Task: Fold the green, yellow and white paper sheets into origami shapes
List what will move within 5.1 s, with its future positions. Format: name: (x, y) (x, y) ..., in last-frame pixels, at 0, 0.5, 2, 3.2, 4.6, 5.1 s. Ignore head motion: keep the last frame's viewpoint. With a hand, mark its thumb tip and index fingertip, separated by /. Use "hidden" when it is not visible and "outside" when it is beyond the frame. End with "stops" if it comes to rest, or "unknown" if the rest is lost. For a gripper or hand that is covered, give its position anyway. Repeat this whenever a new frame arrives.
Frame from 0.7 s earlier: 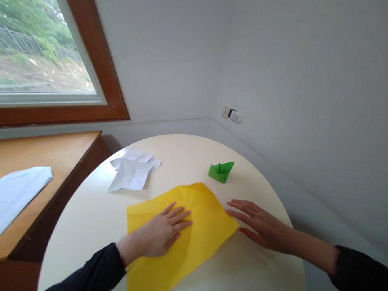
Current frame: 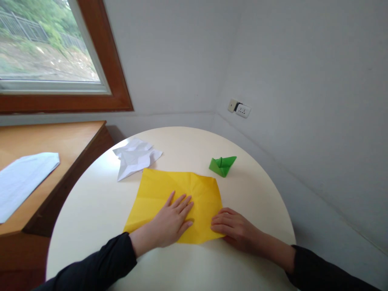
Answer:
yellow paper sheet: (176, 205) (178, 204) (170, 188) stops
left hand: (194, 223)/(196, 204) (197, 227)/(196, 202) (183, 217)/(188, 191) (181, 215)/(194, 198) unknown
right hand: (219, 232)/(210, 231) (220, 226)/(208, 215) (199, 198)/(202, 204) (198, 197)/(199, 201) stops

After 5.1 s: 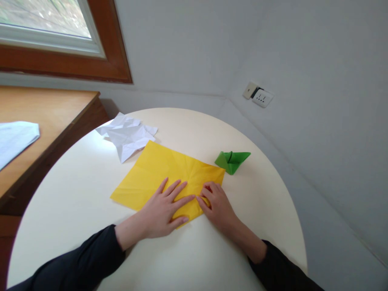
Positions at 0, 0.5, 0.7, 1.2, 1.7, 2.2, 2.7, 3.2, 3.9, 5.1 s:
right hand: (200, 196)/(200, 200) (199, 196)/(199, 199) (199, 195)/(199, 199) (198, 194)/(199, 197) (198, 194)/(198, 196) (197, 192)/(198, 194) (197, 192)/(198, 194) (208, 195)/(207, 191) (237, 233)/(222, 222) (215, 227)/(204, 212)

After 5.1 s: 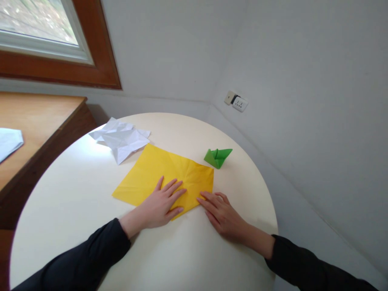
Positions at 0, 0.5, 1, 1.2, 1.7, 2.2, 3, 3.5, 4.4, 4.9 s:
yellow paper sheet: (164, 179) (164, 180) (163, 180) (164, 180) (164, 180) (174, 180) (198, 183) (193, 180) (191, 176) (190, 175)
left hand: (183, 208)/(186, 191) (183, 216)/(191, 195) (186, 222)/(197, 206) (187, 223)/(197, 206) (187, 224)/(197, 208) (183, 222)/(199, 218) (186, 214)/(186, 203) (185, 210)/(183, 199) (182, 212)/(180, 196) (183, 214)/(180, 196)
right hand: (208, 211)/(197, 200) (209, 211)/(197, 202) (212, 212)/(197, 203) (215, 212)/(200, 201) (220, 209)/(208, 198) (221, 186)/(212, 185) (219, 226)/(210, 223) (222, 217)/(210, 212) (204, 202)/(202, 203) (198, 197)/(207, 201)

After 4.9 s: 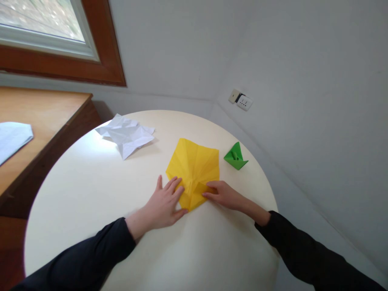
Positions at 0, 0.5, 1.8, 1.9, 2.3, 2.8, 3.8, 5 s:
left hand: (187, 210)/(184, 192) (191, 208)/(185, 193) (191, 216)/(199, 198) (191, 217)/(199, 198) (192, 217)/(199, 199) (193, 220)/(198, 199) (188, 208)/(191, 194) (187, 206)/(190, 193)
right hand: (202, 193)/(210, 197) (200, 194)/(208, 197) (199, 190)/(196, 183) (198, 190)/(195, 183) (206, 195)/(198, 185) (223, 211)/(211, 203) (221, 214)/(208, 203) (216, 208)/(206, 194)

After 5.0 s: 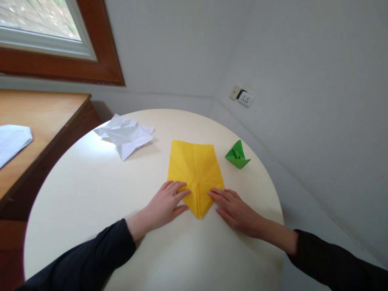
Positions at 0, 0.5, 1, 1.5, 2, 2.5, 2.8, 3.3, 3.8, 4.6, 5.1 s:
yellow paper sheet: (196, 174) (196, 174) (194, 172) (194, 172) (194, 172) (194, 172) (194, 172) (193, 171) (190, 170) stops
left hand: (188, 207)/(191, 193) (187, 204)/(187, 188) (186, 200)/(186, 187) (186, 199)/(186, 187) (184, 195)/(185, 187) (184, 194)/(185, 187) (185, 194)/(186, 187) (183, 200)/(192, 192) (185, 197)/(191, 193) (183, 197)/(184, 200) (186, 198)/(184, 200)
right hand: (218, 208)/(207, 195) (216, 208)/(206, 192) (212, 207)/(202, 194) (206, 215)/(199, 197) (207, 214)/(198, 204) (213, 208)/(200, 209) (214, 209)/(199, 210) (210, 210)/(201, 209) (208, 208)/(203, 208) (208, 203)/(198, 194) (206, 200)/(196, 192)

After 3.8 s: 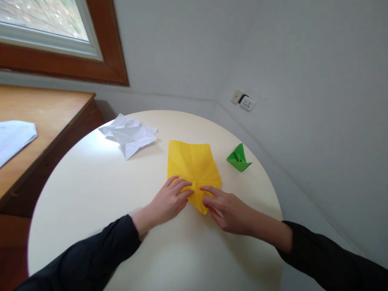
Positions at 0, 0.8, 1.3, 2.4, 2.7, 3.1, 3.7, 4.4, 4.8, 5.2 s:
left hand: (187, 198)/(193, 194) (185, 198)/(186, 200) (189, 198)/(186, 200) (185, 193)/(183, 197) (185, 193)/(181, 198) (182, 196)/(180, 201) (181, 191)/(180, 195) (181, 191)/(178, 196) (185, 193)/(180, 198) (184, 192)/(181, 198)
right hand: (210, 209)/(205, 209) (210, 204)/(200, 195) (208, 202)/(198, 193) (208, 193)/(206, 195) (209, 194)/(206, 196) (211, 196)/(205, 195) (210, 192)/(211, 196) (209, 191)/(210, 196) (208, 192)/(209, 195) (205, 190)/(209, 197)

